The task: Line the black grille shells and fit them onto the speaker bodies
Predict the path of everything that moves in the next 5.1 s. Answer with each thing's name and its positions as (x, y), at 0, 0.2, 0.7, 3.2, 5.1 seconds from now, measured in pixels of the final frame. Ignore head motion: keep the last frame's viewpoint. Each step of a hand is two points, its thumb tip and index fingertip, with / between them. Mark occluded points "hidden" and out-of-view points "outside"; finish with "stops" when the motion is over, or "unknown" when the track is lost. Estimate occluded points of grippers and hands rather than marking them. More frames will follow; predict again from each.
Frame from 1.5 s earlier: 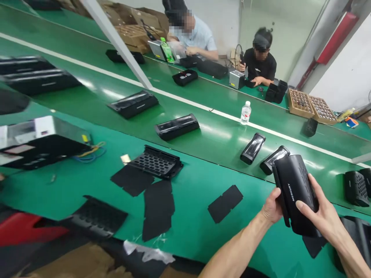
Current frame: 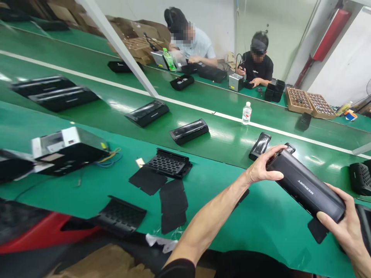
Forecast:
black speaker body: (306, 185) (302, 184) (291, 189) hidden hidden
black perforated grille shell: (167, 164) (167, 164) (167, 164) (167, 164) (186, 170)
black fabric liner sheet: (242, 195) (242, 195) (242, 195) (234, 203) hidden
left hand: (283, 177)/(287, 146) (276, 173)/(279, 150) (286, 196)/(282, 165) (219, 208)/(218, 206) (192, 185)/(198, 184)
right hand: (317, 208)/(329, 187) (314, 213)/(337, 182) (308, 204)/(304, 179) (266, 193)/(269, 203) unknown

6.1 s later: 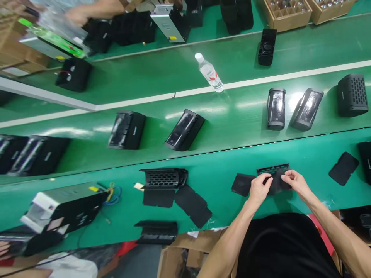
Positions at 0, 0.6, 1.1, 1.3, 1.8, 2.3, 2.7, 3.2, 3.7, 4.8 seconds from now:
black perforated grille shell: (273, 171) (274, 175) (276, 178) (281, 176) (285, 190) (287, 191) (289, 191) (290, 189) (289, 187) (283, 170)
black fabric liner sheet: (277, 182) (275, 177) (276, 179) (281, 176) (285, 189) (286, 190) (288, 190) (289, 188) (288, 187) (282, 174)
left hand: (271, 178)/(272, 177) (264, 173)/(264, 174) (261, 169)/(259, 170) (264, 170)/(260, 168) (264, 178)/(261, 178) (266, 180)/(264, 179) (267, 182)/(266, 177) (268, 185)/(266, 177) (268, 185)/(266, 177) (275, 158)/(289, 172)
right hand: (284, 173)/(283, 177) (283, 171)/(290, 164) (286, 168)/(289, 169) (292, 166)/(294, 168) (303, 179)/(300, 173) (306, 178)/(301, 172) (307, 175)/(302, 171) (307, 177)/(303, 171) (307, 175)/(303, 170) (329, 120)/(328, 120)

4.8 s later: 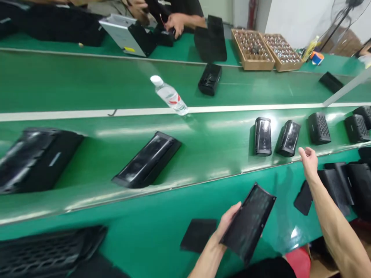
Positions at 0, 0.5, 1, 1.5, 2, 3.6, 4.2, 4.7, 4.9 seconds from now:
black speaker body: (288, 138) (303, 143) (287, 177) (243, 269) (236, 273) outside outside (253, 241) (251, 225)
black perforated grille shell: (249, 223) (201, 235) outside hidden outside hidden hidden (252, 258) (250, 233)
black fabric liner sheet: (249, 223) (227, 210) (228, 236) hidden hidden hidden hidden hidden hidden
left hand: (242, 203)/(257, 218) (208, 197)/(243, 192) (205, 235)/(244, 217) outside/(233, 229) outside/(240, 223) outside/(202, 217) outside/(203, 233) unknown
right hand: (293, 155)/(293, 153) (306, 136)/(300, 138) unknown

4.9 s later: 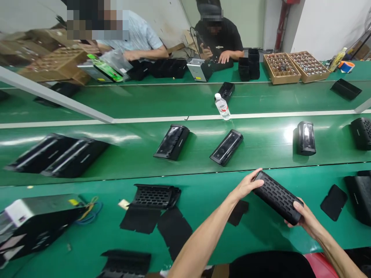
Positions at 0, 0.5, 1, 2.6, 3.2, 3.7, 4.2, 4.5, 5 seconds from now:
black speaker body: (277, 199) (270, 165) (279, 136) hidden hidden (290, 136) stops
black perforated grille shell: (278, 196) (271, 162) (280, 134) hidden hidden (291, 135) stops
black perforated grille shell: (153, 196) (153, 196) (153, 196) (153, 196) (152, 203) (232, 199) (271, 197) (276, 194) (276, 202)
black fabric liner sheet: hidden hidden hidden hidden hidden (293, 198) (285, 204) (279, 206) (276, 203)
left hand: (263, 181)/(262, 168) (258, 150)/(258, 142) (226, 204)/(227, 204) (172, 214)/(176, 210) (126, 199)/(124, 200) (212, 194)/(210, 197) (266, 197)/(267, 194) (270, 200)/(267, 203) (262, 195)/(261, 189)
right hand: (292, 200)/(288, 199) (283, 168)/(278, 170) (283, 150)/(284, 154) unknown

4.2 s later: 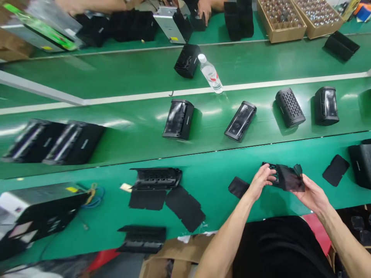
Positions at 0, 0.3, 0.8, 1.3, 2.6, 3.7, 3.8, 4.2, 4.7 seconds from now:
black speaker body: (326, 106) (326, 106) (326, 106) (326, 106) (326, 106) (326, 106) (326, 106) (341, 97) outside
black perforated grille shell: (274, 171) (277, 169) (277, 176) (284, 176) (288, 191) (291, 177) (289, 177) (280, 156) (275, 158)
black fabric liner sheet: (288, 178) (282, 179) (277, 177) (284, 177) (289, 192) (293, 177) (291, 176) (281, 154) (276, 157)
left hand: (269, 172)/(269, 169) (273, 174)/(269, 177) (263, 170)/(263, 164) (270, 165)/(265, 167) (268, 185)/(263, 175) (281, 154)/(294, 176) (284, 154)/(298, 178) (276, 141)/(298, 156) (266, 144)/(291, 150)
right hand: (302, 179)/(296, 177) (295, 176)/(289, 180) (291, 174)/(293, 175) (296, 169)/(296, 168) (310, 182)/(304, 176) (312, 158)/(302, 161) (312, 157)/(301, 160) (337, 97)/(344, 97) outside/(370, 128)

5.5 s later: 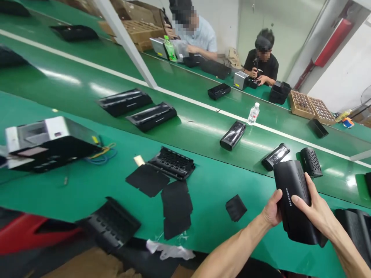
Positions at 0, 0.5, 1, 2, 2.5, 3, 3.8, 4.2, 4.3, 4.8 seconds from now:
black speaker body: (297, 201) (292, 192) (292, 188) (300, 198) (290, 200) (294, 211) (285, 211) (280, 217) (280, 223) (283, 215)
black perforated grille shell: (281, 201) (276, 188) (272, 171) hidden hidden (301, 194) (288, 217) (282, 228) (280, 230) (287, 209)
left hand: (280, 190)/(294, 187) (279, 185)/(286, 176) (285, 184)/(280, 171) (279, 185)/(279, 169) (282, 205)/(277, 173) (279, 206)/(276, 179) (273, 199)/(268, 185) (270, 202)/(265, 190) (271, 203)/(265, 191) (277, 192)/(273, 180)
right hand: (292, 194)/(306, 174) (291, 200)/(303, 174) (289, 213)/(320, 198) (322, 222)/(335, 197) (299, 216)/(303, 187) (314, 232)/(317, 207) (309, 222)/(306, 207) (303, 218)/(298, 212) (303, 219)/(296, 213) (300, 226)/(297, 218)

